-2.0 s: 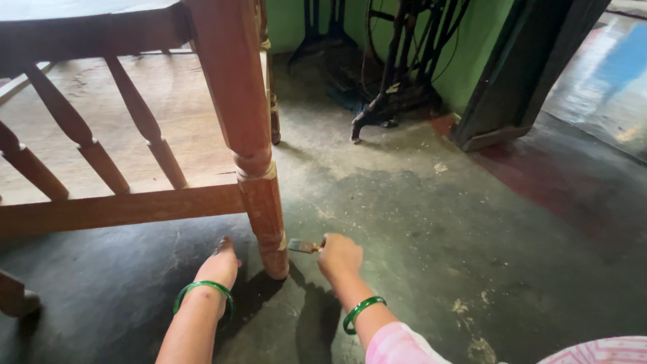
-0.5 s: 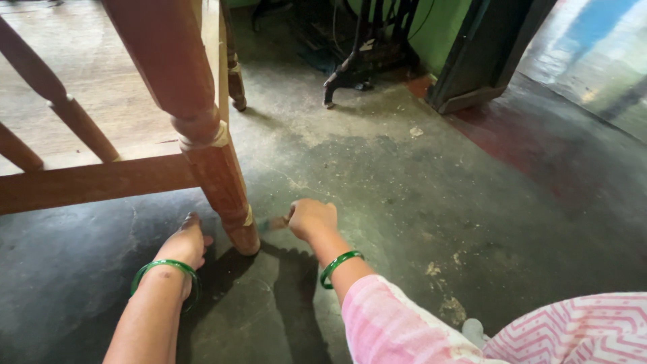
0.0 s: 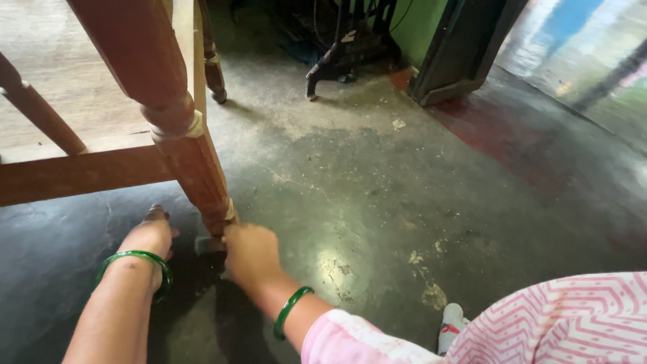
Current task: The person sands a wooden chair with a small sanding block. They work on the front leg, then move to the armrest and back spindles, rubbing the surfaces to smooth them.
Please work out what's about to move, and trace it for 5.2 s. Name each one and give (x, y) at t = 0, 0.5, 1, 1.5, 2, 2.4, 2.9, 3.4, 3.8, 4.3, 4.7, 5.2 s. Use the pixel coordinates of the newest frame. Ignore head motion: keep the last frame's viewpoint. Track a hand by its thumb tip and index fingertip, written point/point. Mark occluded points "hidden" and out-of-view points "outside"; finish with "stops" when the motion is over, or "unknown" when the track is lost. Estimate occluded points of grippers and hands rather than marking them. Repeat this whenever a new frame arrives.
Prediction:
small wooden-handled brush with green bristles: (211, 245) (225, 245) (258, 207) (250, 222) (257, 229) (236, 255) (251, 213) (250, 213) (255, 244) (225, 255) (218, 245) (218, 246)
left hand: (156, 206)/(169, 216) (174, 205)/(182, 216) (179, 208)/(183, 216) (176, 217)/(181, 223) (179, 215)/(186, 221) (183, 216)/(188, 221) (183, 221)/(190, 227) (185, 222)/(191, 227) (188, 220)/(194, 225) (187, 217)/(192, 222) (178, 216)/(184, 220) (182, 216)/(186, 224)
right hand: (231, 246)/(231, 244) (244, 265)/(241, 254) (273, 212)/(275, 210) (272, 220)/(259, 223) (283, 224)/(271, 225) (258, 240)/(261, 239) (275, 200)/(262, 207) (267, 201)/(262, 208) (269, 228)/(265, 234) (246, 241)/(249, 243) (231, 269)/(220, 258) (230, 264)/(223, 259)

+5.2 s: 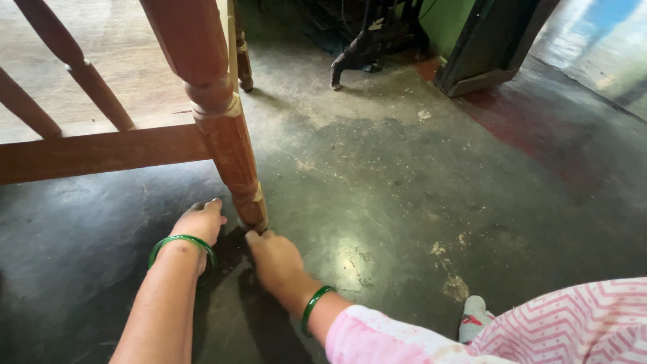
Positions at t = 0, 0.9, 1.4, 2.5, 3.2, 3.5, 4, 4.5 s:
small wooden-handled brush with green bristles: (249, 231) (278, 224) (284, 200) (276, 191) (283, 198) (290, 220) (280, 224) (297, 223)
left hand: (217, 200)/(219, 208) (236, 194)/(237, 200) (221, 198)/(226, 205) (223, 200)/(227, 205) (225, 198)/(228, 203) (227, 199)/(230, 205) (226, 202)/(228, 207) (221, 203)/(224, 207)
right hand: (259, 248)/(253, 243) (290, 236)/(282, 223) (311, 196)/(299, 192) (294, 197)/(293, 195) (303, 204)/(302, 204) (305, 221)/(308, 222) (298, 226)/(299, 225) (303, 224)/(310, 220)

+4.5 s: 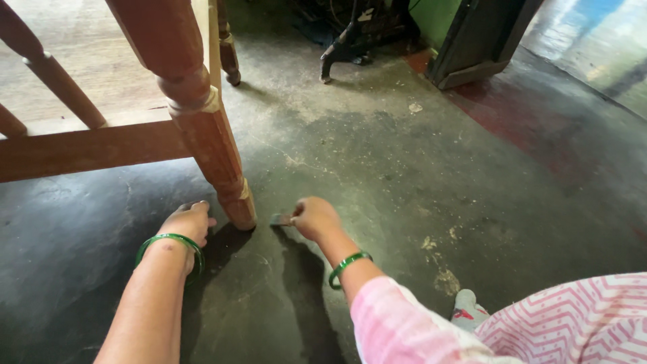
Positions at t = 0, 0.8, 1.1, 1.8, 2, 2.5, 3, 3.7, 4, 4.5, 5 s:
small wooden-handled brush with green bristles: (283, 219) (265, 184) (269, 211) (269, 184) (266, 183) (261, 182) (269, 196) (270, 216) (236, 246) (278, 205) (261, 208)
left hand: (203, 202)/(207, 205) (197, 192)/(209, 205) (200, 193)/(208, 202) (203, 199)/(208, 205) (203, 200)/(207, 205) (188, 192)/(195, 206) (194, 194)/(202, 208) (199, 198)/(205, 209) (198, 199)/(203, 203) (198, 199)/(202, 203) (170, 197)/(180, 200)
right hand: (290, 220)/(297, 216) (284, 187)/(285, 193) (284, 211)/(287, 217) (286, 189)/(286, 190) (285, 191)/(285, 188) (279, 187)/(277, 183) (288, 195)/(287, 193) (290, 213)/(284, 213) (264, 240)/(254, 238) (298, 210)/(291, 207) (249, 235)/(250, 235)

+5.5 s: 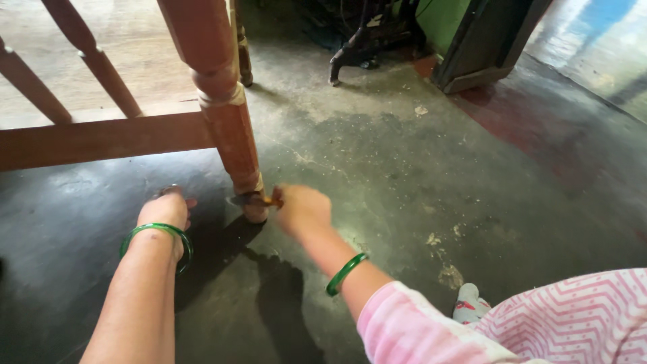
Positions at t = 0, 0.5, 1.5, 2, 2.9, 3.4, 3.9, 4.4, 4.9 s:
small wooden-handled brush with green bristles: (255, 200) (258, 187) (276, 164) (286, 152) (280, 136) (276, 112) (247, 182) (298, 165) (254, 190)
left hand: (173, 186)/(184, 192) (179, 180)/(187, 184) (173, 180)/(183, 188) (165, 182)/(173, 188) (187, 172)/(196, 179) (194, 176)/(204, 177) (195, 176)/(207, 176) (199, 174)/(210, 172) (200, 175)/(207, 178)
right hand: (286, 207)/(274, 200) (271, 196)/(273, 193) (253, 190)/(250, 192) (308, 164)/(299, 157) (300, 141)/(299, 145) (299, 130)/(299, 133) (267, 179)/(270, 175) (314, 176)/(312, 167) (267, 197)/(264, 191)

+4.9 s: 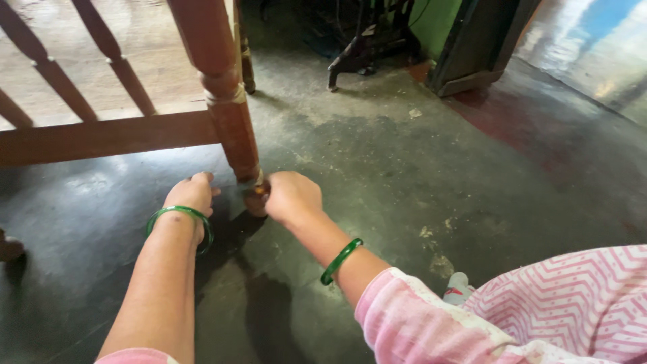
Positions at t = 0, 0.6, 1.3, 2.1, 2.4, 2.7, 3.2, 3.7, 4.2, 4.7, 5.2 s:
small wooden-handled brush with green bristles: (256, 190) (239, 207) (227, 195) (288, 166) (264, 186) (295, 161) (219, 187) (206, 124) (157, 68) outside outside
left hand: (206, 177)/(212, 180) (205, 173)/(211, 182) (181, 183)/(191, 186) (188, 181)/(198, 187) (204, 174)/(210, 180) (206, 174)/(211, 179) (184, 169)/(193, 176) (177, 114)/(181, 143) (138, 63)/(136, 83) (109, 13)/(111, 46) outside/(74, 27)
right hand: (268, 196)/(265, 191) (250, 210)/(248, 207) (249, 202)/(248, 198) (302, 176)/(304, 170) (281, 193)/(280, 185) (302, 173)/(303, 168) (247, 187)/(244, 181) (238, 115)/(233, 110) (187, 36)/(174, 33) outside outside

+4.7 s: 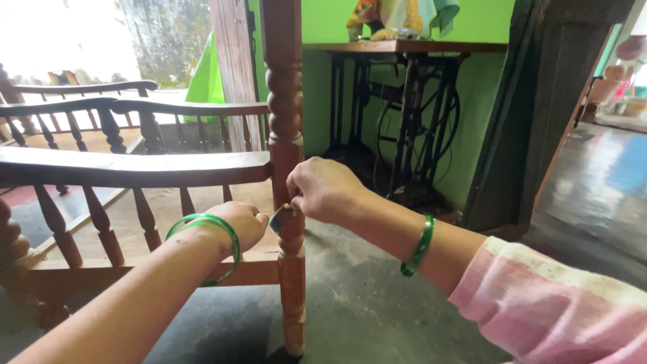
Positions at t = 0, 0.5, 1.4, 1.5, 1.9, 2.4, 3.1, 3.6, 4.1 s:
small wooden-handled brush with green bristles: (283, 215) (269, 202) (210, 167) (192, 139) (155, 144) (137, 152) (128, 156) (137, 153) (128, 153)
wooden armchair with spindles: (177, 199) (177, 199) (177, 199) (177, 199) (177, 199) (177, 199) (159, 216) (165, 220) (173, 224)
left hand: (265, 216)/(255, 226) (242, 212)/(243, 219) (192, 181)/(199, 184) (173, 166)/(182, 166) (135, 173)/(132, 158) (134, 174)/(123, 173) (111, 163)/(104, 172) (116, 146)/(108, 162) (117, 154)/(114, 174)
right hand: (298, 202)/(297, 200) (282, 202)/(280, 209) (233, 158)/(221, 167) (224, 138)/(209, 142) (201, 162)/(160, 145) (168, 178)/(150, 166) (162, 171)/(151, 168) (158, 171)/(153, 166) (165, 172)/(140, 165)

